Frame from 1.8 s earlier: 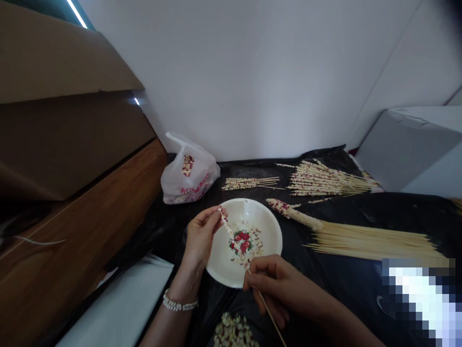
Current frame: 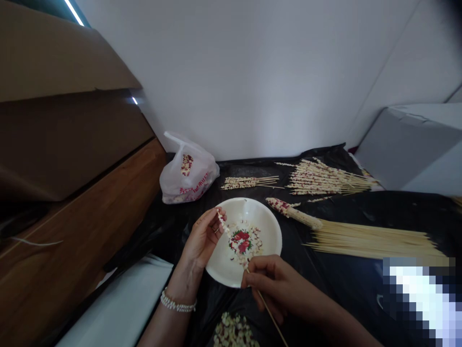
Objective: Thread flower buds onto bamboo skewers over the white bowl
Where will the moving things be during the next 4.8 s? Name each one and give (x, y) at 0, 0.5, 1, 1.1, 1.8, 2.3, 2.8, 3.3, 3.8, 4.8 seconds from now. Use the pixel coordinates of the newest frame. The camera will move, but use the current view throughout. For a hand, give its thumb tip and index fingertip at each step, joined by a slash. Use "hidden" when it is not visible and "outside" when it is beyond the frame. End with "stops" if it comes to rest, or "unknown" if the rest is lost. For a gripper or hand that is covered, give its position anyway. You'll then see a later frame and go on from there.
bamboo skewer filled with flower buds: (248, 269) (248, 270) (248, 271) (248, 271) (265, 257) (265, 257) (265, 257) (264, 258) (251, 268) (248, 269)
left hand: (217, 211)/(219, 209) (217, 213)/(218, 211) (220, 214)/(224, 212) (220, 215)/(224, 212) (245, 248)/(246, 250) (240, 256)/(242, 258) (242, 253)/(243, 258) (240, 235)/(243, 237) (219, 213)/(218, 206) (218, 212)/(218, 208)
right hand: (241, 276)/(242, 290) (240, 277)/(242, 291) (241, 276)/(243, 290) (241, 276)/(242, 290) (260, 256)/(257, 269) (259, 257)/(256, 269) (258, 258)/(255, 270) (257, 257)/(256, 272) (247, 275)/(245, 288) (245, 278)/(243, 290)

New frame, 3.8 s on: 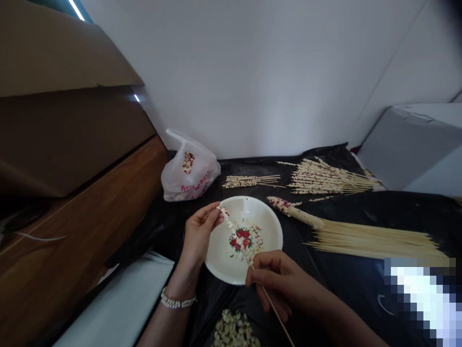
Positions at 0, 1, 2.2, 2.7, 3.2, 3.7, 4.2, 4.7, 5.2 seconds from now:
bamboo skewer filled with flower buds: (252, 265) (249, 267) (250, 268) (250, 267) (251, 268) (250, 258) (289, 192) (295, 191) (263, 180)
left hand: (221, 210)/(219, 204) (220, 210)/(219, 206) (211, 205)/(220, 205) (213, 210)/(216, 208) (217, 211)/(219, 210) (226, 217)/(229, 220) (218, 211)/(218, 204) (230, 215)/(229, 212) (239, 225)/(241, 222)
right hand: (248, 273)/(246, 286) (246, 275)/(244, 288) (243, 272)/(244, 286) (245, 272)/(246, 288) (245, 273)/(246, 287) (248, 264)/(245, 279) (301, 212)/(295, 219) (314, 210)/(309, 213) (278, 180)/(280, 178)

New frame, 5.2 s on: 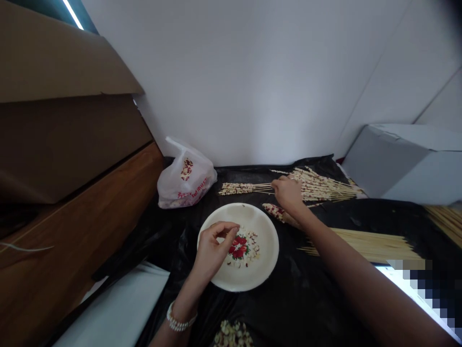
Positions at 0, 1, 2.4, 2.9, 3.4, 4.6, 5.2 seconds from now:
bamboo skewer filled with flower buds: (260, 188) (250, 188) hidden hidden hidden hidden hidden
bamboo skewer, mostly bare: hidden hidden hidden (338, 240) (280, 234) (282, 246) (277, 246)
left hand: (239, 231)/(241, 228) (235, 229)/(238, 230) (231, 235)/(236, 234) (228, 235)/(235, 234) (247, 233)/(255, 226) (244, 255)/(239, 237) (265, 259)/(264, 262)
right hand: (274, 188)/(276, 186) (261, 191)/(261, 185) (345, 251)/(339, 257) (331, 241)/(328, 246) (276, 232)/(268, 227) (272, 228)/(267, 231) (268, 230)/(265, 231)

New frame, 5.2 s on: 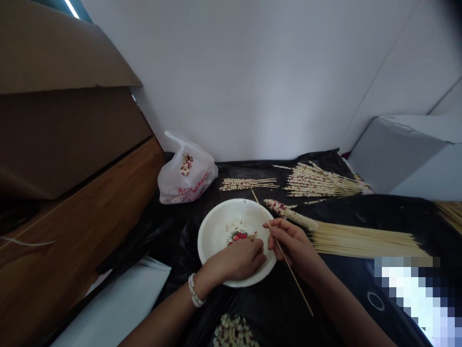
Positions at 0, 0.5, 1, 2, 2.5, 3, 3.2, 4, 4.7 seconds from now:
bamboo skewer, mostly bare: (277, 243) (278, 241) (279, 243) (269, 260) stops
handful of small flower buds: hidden hidden (231, 233) (224, 230) stops
left hand: (265, 256)/(264, 258) (280, 273)/(262, 272) (238, 209)/(239, 229) (231, 219)/(233, 209) (227, 215)/(226, 207) stops
right hand: (269, 226)/(265, 228) (270, 224)/(266, 225) (269, 225)/(266, 227) (258, 246)/(252, 252) stops

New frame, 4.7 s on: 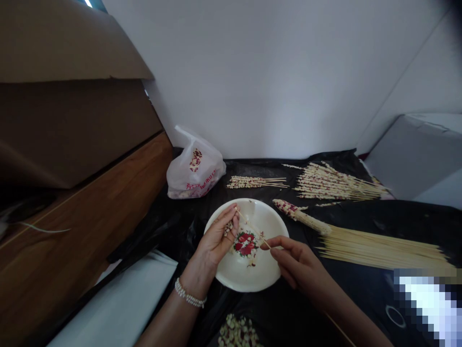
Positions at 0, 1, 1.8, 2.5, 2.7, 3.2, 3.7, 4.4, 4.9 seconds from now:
bamboo skewer, mostly bare: (282, 263) (282, 263) (291, 270) (284, 259) (284, 259) (282, 261) (283, 264) stops
left hand: (235, 214)/(233, 205) (237, 215)/(234, 207) (266, 234)/(268, 228) (242, 227)/(243, 210) (243, 227)/(244, 208) (229, 213)/(234, 207) (232, 220)/(233, 207) (234, 217)/(236, 208) (231, 212)/(231, 206)

